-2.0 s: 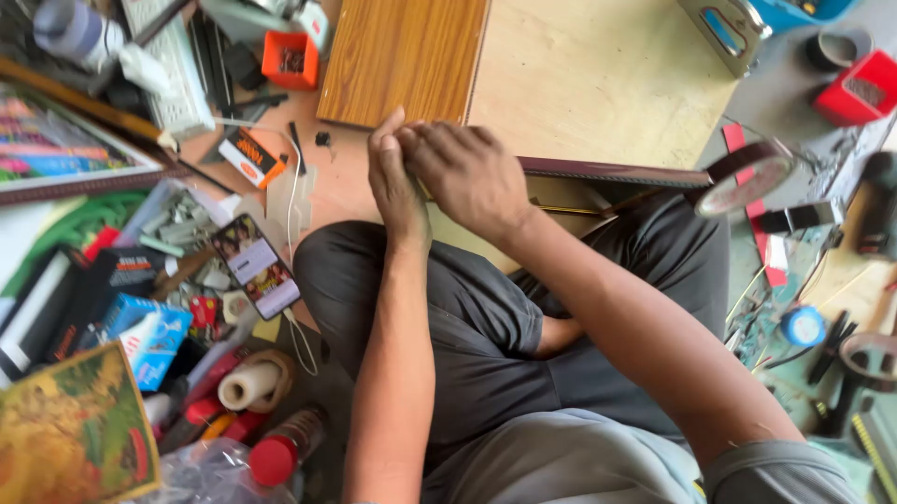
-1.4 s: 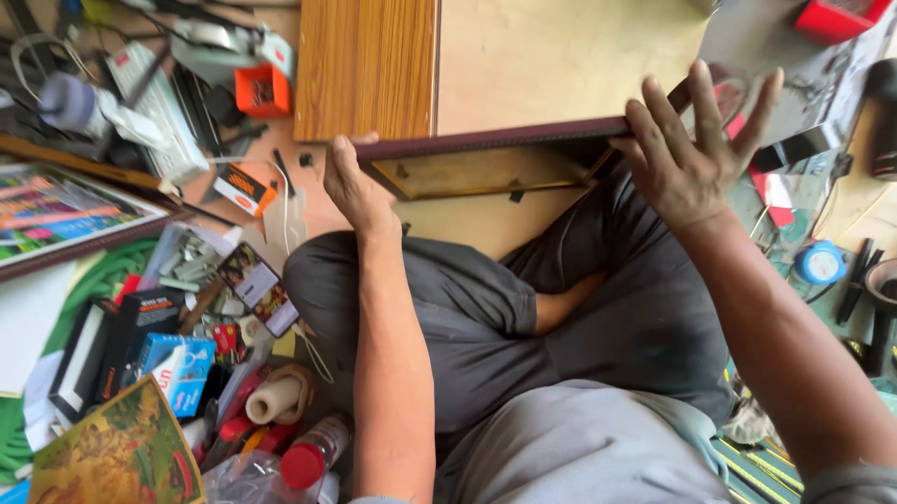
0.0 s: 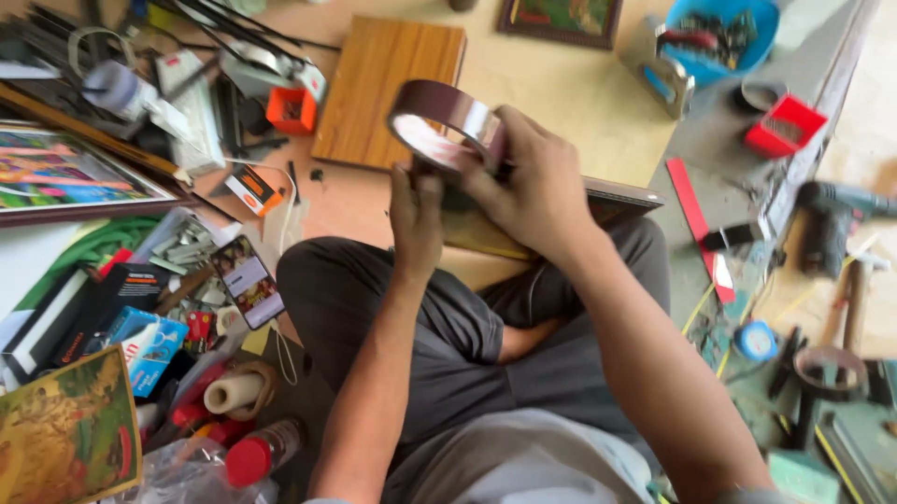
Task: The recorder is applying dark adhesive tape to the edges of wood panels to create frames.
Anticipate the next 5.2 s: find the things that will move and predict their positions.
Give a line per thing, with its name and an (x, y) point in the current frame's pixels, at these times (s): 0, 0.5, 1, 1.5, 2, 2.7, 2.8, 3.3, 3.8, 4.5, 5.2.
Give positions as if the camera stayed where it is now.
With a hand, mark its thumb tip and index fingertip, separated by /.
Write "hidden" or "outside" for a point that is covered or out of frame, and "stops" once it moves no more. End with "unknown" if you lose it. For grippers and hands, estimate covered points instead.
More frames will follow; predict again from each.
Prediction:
dark-edged picture frame: (512, 217) (483, 218) (498, 218) (492, 214) (482, 194) (498, 216) (483, 208) (496, 214) (497, 211) (491, 216) (530, 181)
maroon tape roll: (446, 129) (384, 165) (384, 170) (373, 173) (411, 141) (408, 158) (395, 156) (415, 143) (417, 143) (380, 146) (476, 20)
yellow-handled scissors: hidden hidden hidden (738, 362) (723, 400) (753, 396) (747, 398) (664, 445) (687, 454) (636, 446) (566, 94)
left hand: (437, 174)/(432, 164) (399, 169)/(381, 148) (406, 181)/(381, 159) (384, 173)/(378, 156) (386, 140)/(404, 151) (401, 129)/(412, 153) (388, 130)/(398, 156) (402, 129)/(410, 134) (408, 126)/(415, 121) (387, 144)/(392, 127) (480, 49)/(496, 41)
right hand: (467, 156)/(483, 131) (477, 216)/(527, 138) (549, 263)/(596, 201) (593, 282)/(596, 251) (715, 399)/(739, 404) (784, 390)/(782, 395) (770, 407)/(778, 410) (691, 449)/(649, 418) (712, 460)/(681, 442) (654, 468)/(632, 434) (571, 109)/(588, 117)

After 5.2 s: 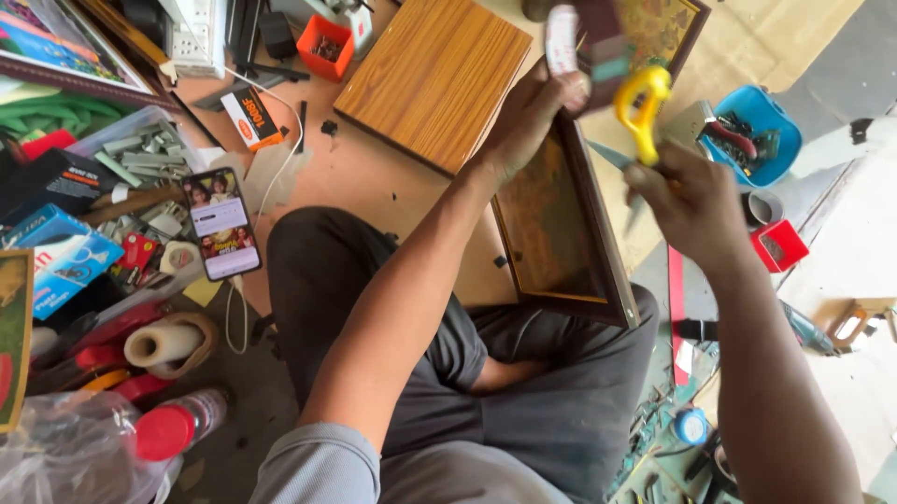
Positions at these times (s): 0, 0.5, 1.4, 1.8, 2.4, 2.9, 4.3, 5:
dark-edged picture frame: (561, 224) (553, 213) (547, 211) (539, 204) (540, 212) (555, 248) (508, 251) (531, 250)
maroon tape roll: (586, 50) (580, 31) (563, 46) (566, 66) (494, 40) (449, 76) (445, 131) (664, 295)
yellow-handled scissors: (648, 161) (592, 90) (582, 101) (639, 278) (625, 428) hidden (618, 472) (618, 472)
left hand: (570, 79)/(577, 76) (561, 56)/(575, 75) (560, 57)/(563, 75) (553, 52)/(568, 88) (483, 67)/(499, 81) (446, 101)/(464, 109) (442, 143)/(451, 145) (401, 149)/(447, 161)
right hand: (634, 173)/(642, 186) (579, 114)/(594, 102) (572, 122)/(589, 114) (635, 301)/(634, 288) (643, 407)/(644, 414) (461, 220)/(491, 154) (522, 224)/(564, 171) (644, 297)/(637, 266)

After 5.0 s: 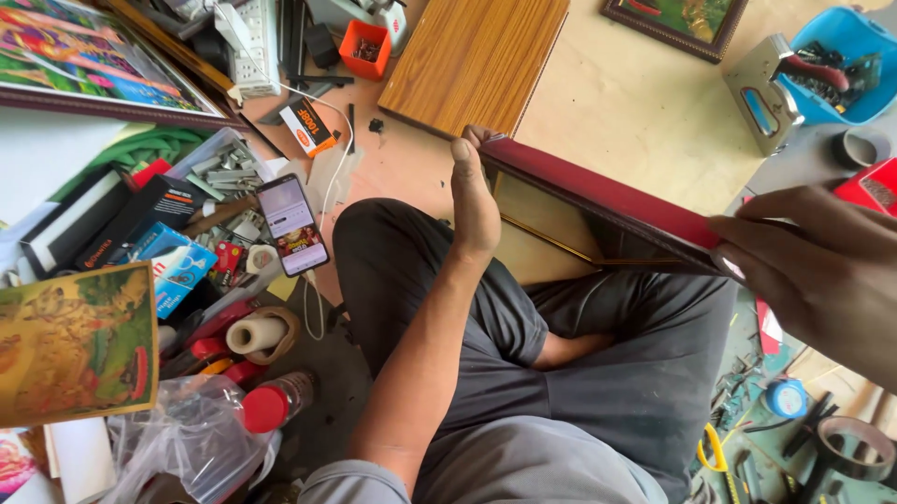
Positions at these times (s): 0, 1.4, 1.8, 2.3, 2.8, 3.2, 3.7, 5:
dark-edged picture frame: (596, 224) (621, 227) (625, 234) (630, 227) (625, 224) (616, 208) (616, 200) (606, 197)
maroon tape roll: (750, 252) (735, 226) (820, 244) (835, 296) (824, 294) (798, 277) (806, 263) (822, 248)
left hand: (454, 147)/(499, 150) (621, 188)/(568, 118) (592, 209)/(584, 155) (598, 209)/(586, 159) (596, 210)/(597, 168) (673, 252)/(701, 206) (729, 257)/(785, 219) (519, 113)/(510, 135)
right hand: (726, 257)/(713, 225) (704, 263)/(651, 215) (790, 281)/(771, 245) (786, 296)/(800, 277) (780, 297)/(787, 281) (750, 274)/(760, 260) (749, 248)/(791, 239) (708, 222)/(721, 210)

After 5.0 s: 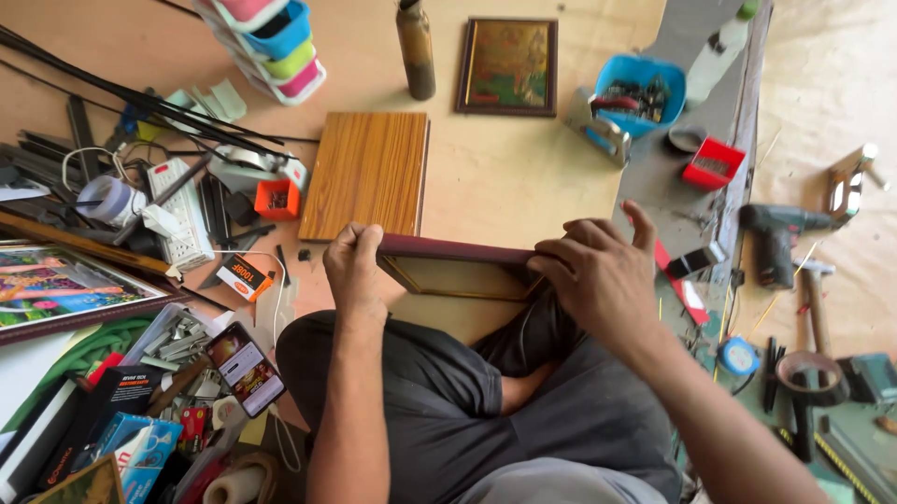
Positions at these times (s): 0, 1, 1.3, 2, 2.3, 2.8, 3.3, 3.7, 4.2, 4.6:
dark-edged picture frame: (462, 270) (439, 287) (434, 291) (429, 296) (424, 290) (422, 291) (424, 300) (437, 292) (453, 272) (472, 274)
maroon tape roll: (617, 255) (601, 285) (601, 285) (601, 285) (601, 285) (601, 285) (601, 285) (601, 285) (639, 256) (635, 256)
left hand: (378, 229)/(377, 248) (367, 240)/(360, 264) (369, 240)/(365, 265) (369, 238)/(382, 246) (364, 239)/(389, 229) (354, 241)/(373, 212) (351, 244)/(354, 206) (361, 240)/(388, 243) (348, 229)/(378, 238) (358, 230)/(376, 238)
right hand: (534, 265)/(541, 251) (474, 275)/(479, 260) (460, 275)/(463, 263) (414, 266)/(409, 252) (412, 264)/(414, 253) (387, 266)/(389, 251) (384, 265)/(373, 251) (383, 266)/(371, 238) (517, 271)/(523, 235) (550, 264)/(573, 235)

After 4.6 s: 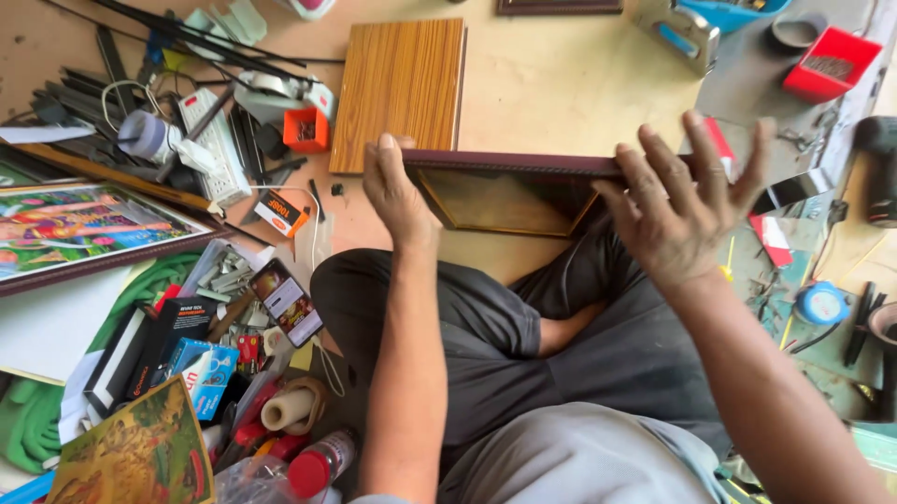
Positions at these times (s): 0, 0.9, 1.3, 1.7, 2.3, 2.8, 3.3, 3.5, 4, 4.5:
dark-edged picture frame: (505, 193) (513, 203) (515, 218) (498, 205) (508, 208) (491, 214) (461, 213) (483, 214) (480, 205) (467, 203)
maroon tape roll: (701, 175) (428, 126) (394, 165) (389, 160) (381, 165) (388, 162) (378, 176) (551, 176) (583, 183) (578, 185)
left hand: (380, 142)/(400, 152) (397, 163)/(400, 163) (389, 171)/(376, 175) (385, 164)/(378, 174) (379, 168)/(370, 170) (382, 169)/(375, 177) (357, 190)/(372, 180) (345, 203)/(377, 180) (362, 184)/(376, 175) (405, 180)/(359, 168)
right hand: (596, 183)/(627, 149) (459, 148)/(463, 130) (411, 199)/(433, 148) (679, 197)/(684, 177) (418, 248)/(418, 184) (594, 211)/(604, 185) (395, 181)/(358, 156) (508, 186)/(494, 166) (557, 196)/(519, 188) (552, 208)/(513, 189)

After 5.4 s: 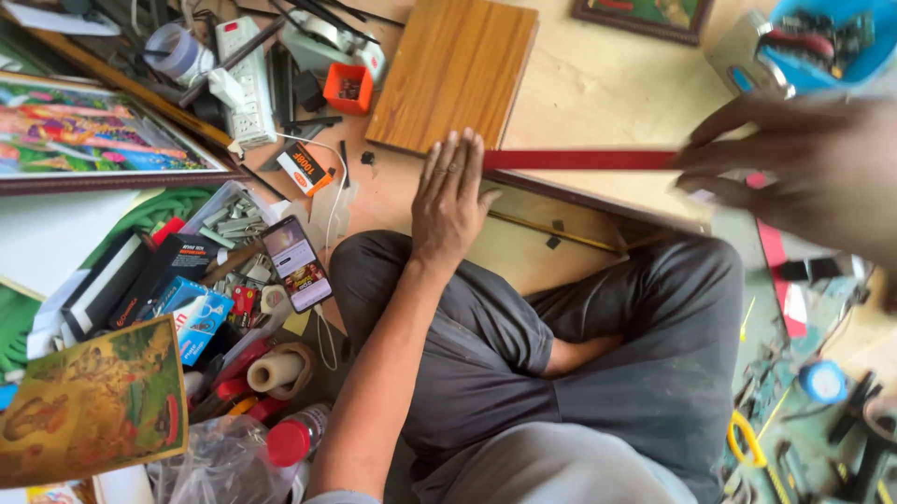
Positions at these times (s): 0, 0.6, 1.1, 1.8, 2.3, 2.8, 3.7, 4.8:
dark-edged picture frame: (575, 210) (579, 208) (577, 202) (571, 190) (583, 189) (575, 193) (546, 192) (547, 192)
maroon tape roll: (729, 175) (782, 226) (760, 232) (766, 224) (771, 221) (759, 219) (744, 221) (769, 219)
left hand: (499, 194)/(477, 137) (506, 196)/(488, 141) (503, 198)/(501, 146) (674, 241)/(698, 193) (703, 230)/(745, 196) (566, 199)/(538, 142) (447, 134)/(447, 158) (447, 137)/(442, 163)
right hand: (691, 203)/(672, 178) (736, 228)/(743, 216) (720, 234)/(732, 223) (722, 227)/(741, 217) (720, 218)/(757, 192) (712, 217)/(710, 219) (699, 222)/(703, 209) (647, 201)/(661, 193)

